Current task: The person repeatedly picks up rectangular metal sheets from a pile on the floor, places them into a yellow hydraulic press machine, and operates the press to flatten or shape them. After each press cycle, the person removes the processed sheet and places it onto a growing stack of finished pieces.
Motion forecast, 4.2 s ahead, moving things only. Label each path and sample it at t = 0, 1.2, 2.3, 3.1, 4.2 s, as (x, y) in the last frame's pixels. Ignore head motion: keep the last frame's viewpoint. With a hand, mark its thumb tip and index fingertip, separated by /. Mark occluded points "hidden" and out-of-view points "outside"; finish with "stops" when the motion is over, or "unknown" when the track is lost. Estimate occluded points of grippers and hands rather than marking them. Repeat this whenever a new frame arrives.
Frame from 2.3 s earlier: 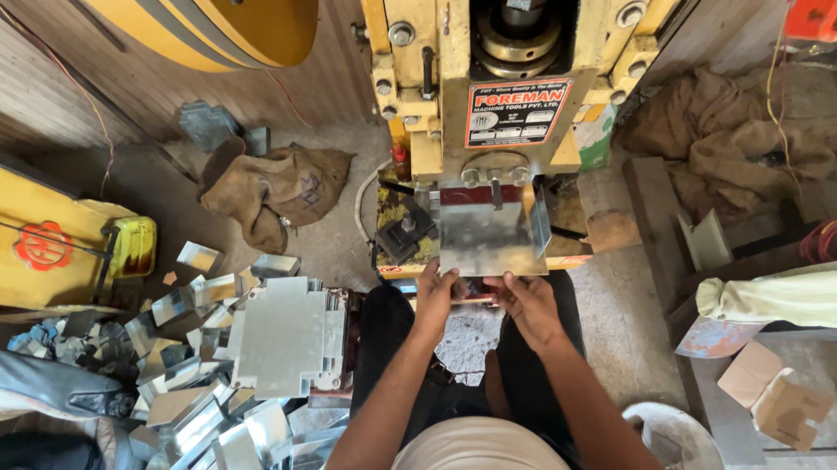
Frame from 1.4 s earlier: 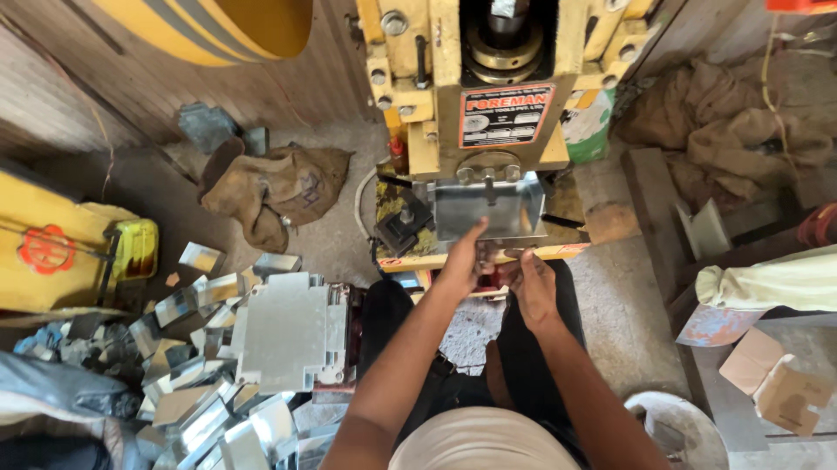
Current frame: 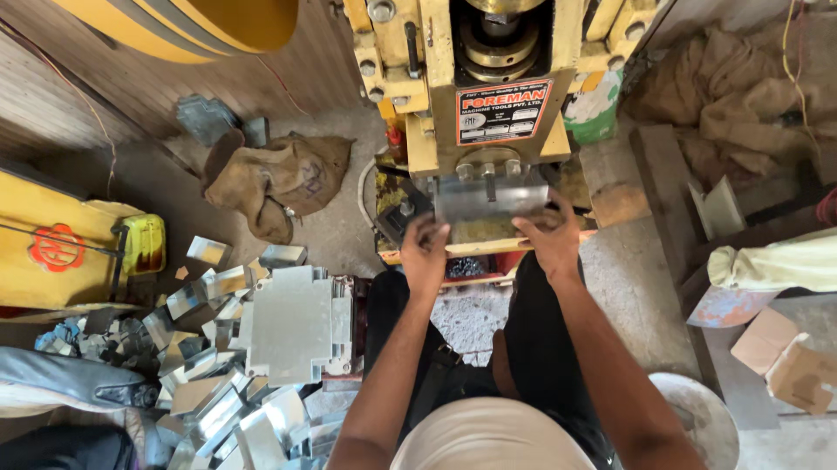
galvanized metal sheet: (290, 325) (277, 321) (409, 294) (496, 227) (491, 231)
left hand: (447, 228)/(428, 212) (325, 311)/(284, 306) (355, 294)/(361, 294) (449, 248)/(450, 243) (484, 295)/(501, 267)
right hand: (517, 222)/(546, 191) (421, 328)/(409, 318) (502, 341)/(494, 294) (557, 240)/(554, 224) (527, 347)/(501, 339)

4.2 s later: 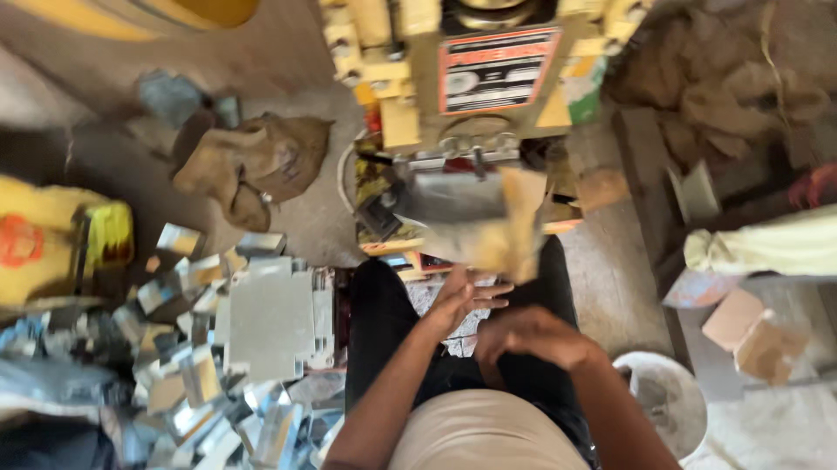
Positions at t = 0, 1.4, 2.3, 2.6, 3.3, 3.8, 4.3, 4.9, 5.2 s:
galvanized metal sheet: (473, 222) (468, 215) (480, 209) (464, 210) (467, 195) (474, 199) (472, 204) (467, 182) (477, 178)
left hand: (466, 286)/(482, 257) (386, 248)/(415, 242) (442, 251)/(439, 237) (423, 246)/(422, 240) (464, 288)/(475, 285) (474, 226)/(477, 247) (449, 246)/(418, 216) (434, 217)/(406, 196) (448, 225)/(415, 199)
right hand: (510, 339)/(484, 331) (564, 228)/(523, 221) (489, 249)/(490, 238) (479, 248)/(468, 255) (476, 247)/(476, 245) (561, 226)/(509, 232) (497, 239)/(526, 192) (501, 207)/(522, 176) (504, 205)/(511, 181)

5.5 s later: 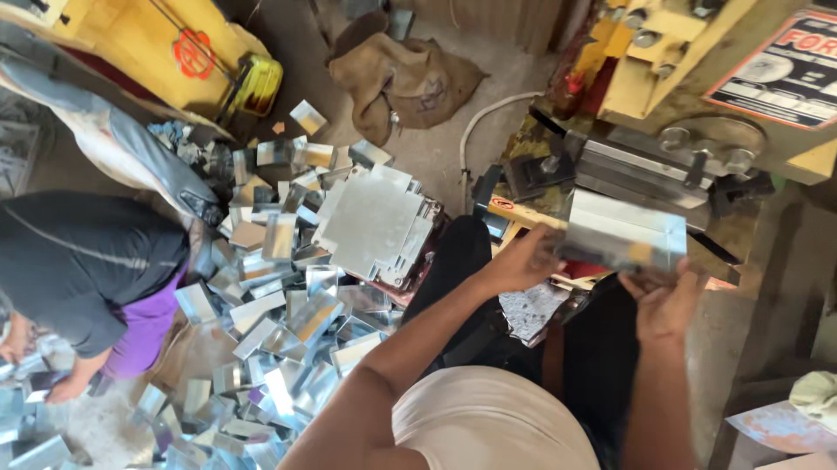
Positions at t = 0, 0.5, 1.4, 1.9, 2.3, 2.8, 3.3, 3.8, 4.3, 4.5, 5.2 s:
galvanized metal sheet: (625, 235) (347, 268) hidden hidden hidden hidden hidden hidden hidden hidden hidden
galvanized metal sheet: (370, 222) (370, 222) (381, 199) (368, 201) (363, 197) (357, 195) (609, 247) (656, 233) (665, 227) (685, 204) (636, 241)
left hand: (563, 261)/(564, 229) (461, 234)/(457, 220) (381, 210)/(335, 193) (399, 214)/(364, 195) (373, 198)/(344, 178) (335, 191)/(325, 196) (518, 218)/(521, 219) (565, 225)/(565, 231) (559, 200)/(569, 226) (550, 194)/(574, 216) (573, 248)/(580, 228)
right hand: (690, 262)/(684, 255) (479, 292)/(466, 288) (559, 309)/(541, 311) (528, 290)/(512, 295) (540, 293)/(527, 296) (555, 291)/(540, 293) (629, 337)/(628, 291) (685, 283)/(700, 261) (727, 273)/(703, 249) (773, 258)/(734, 237) (671, 326)/(659, 317)

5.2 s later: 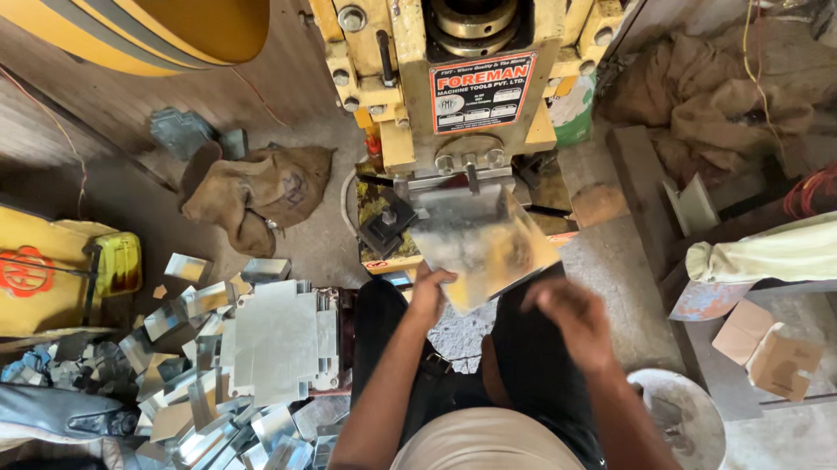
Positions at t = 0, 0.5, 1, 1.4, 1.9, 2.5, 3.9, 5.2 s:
galvanized metal sheet: (481, 248) (473, 239) (481, 222) (492, 213) (493, 221) (477, 218) (481, 231) (479, 193)
left hand: (453, 271)/(452, 251) (428, 276)/(435, 273) (418, 251)/(438, 249) (399, 249)/(431, 249) (453, 260)/(463, 254) (439, 265)/(447, 259) (420, 251)/(452, 246) (443, 225)/(417, 210)
right hand: (542, 299)/(532, 295) (528, 259)/(536, 233) (558, 217)/(539, 210) (586, 204)/(551, 200) (519, 253)/(519, 234) (497, 254)/(492, 258) (526, 239)/(539, 210) (517, 218)/(535, 190)

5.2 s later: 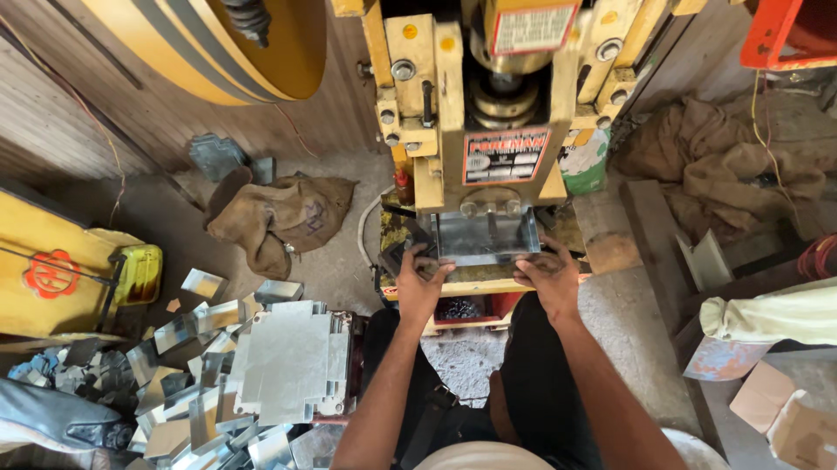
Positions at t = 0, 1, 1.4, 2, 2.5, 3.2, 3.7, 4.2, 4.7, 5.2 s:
galvanized metal sheet: (487, 236) (422, 313) outside hidden hidden hidden hidden hidden hidden hidden
galvanized metal sheet: (285, 362) (285, 362) (285, 362) (253, 365) (405, 326) (481, 280) (487, 252) (507, 269) (495, 280) (485, 272)
left hand: (451, 264)/(426, 249) (446, 387)/(444, 379) (342, 353)/(339, 343) (251, 364)/(199, 373) (351, 327)/(356, 333) (434, 304)/(439, 301) (403, 285)/(437, 290) (457, 329)/(477, 295) (453, 316)/(457, 308) (429, 302)/(443, 310)
right hand: (523, 262)/(540, 236) (491, 306)/(493, 285) (392, 379)/(380, 370) (468, 363)/(459, 358) (491, 395)/(484, 339) (530, 305)/(538, 280) (577, 267)/(545, 255) (513, 366)/(491, 344) (545, 314)/(552, 291) (549, 281)/(538, 267)

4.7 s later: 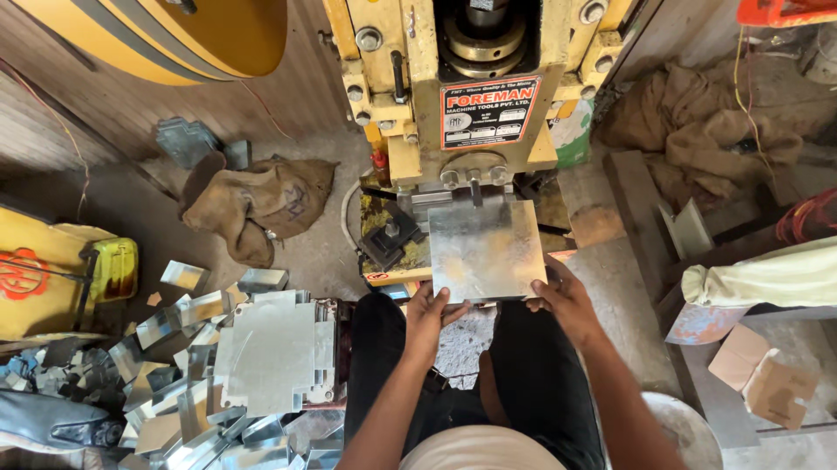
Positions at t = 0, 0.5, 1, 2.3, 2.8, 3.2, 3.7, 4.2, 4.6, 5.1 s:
galvanized metal sheet: (487, 251) (475, 243) (484, 230) (473, 209) (511, 263) (477, 227) (469, 205) (475, 205) (452, 268) (230, 427)
left hand: (444, 289)/(449, 281) (420, 277)/(435, 283) (402, 272)/(438, 268) (469, 276)/(469, 269) (476, 262)/(483, 287) (450, 274)/(427, 245) (437, 244)/(415, 220) (433, 252)/(418, 221) (408, 300)/(414, 300) (245, 460)/(249, 461)
right hand: (538, 282)/(544, 258) (541, 249)/(530, 235) (559, 219)/(524, 229) (498, 272)/(489, 270) (533, 275)/(533, 245) (504, 255)/(525, 219) (501, 234)/(522, 203) (514, 225)/(504, 211) (501, 264)/(508, 247) (406, 336)/(395, 330)

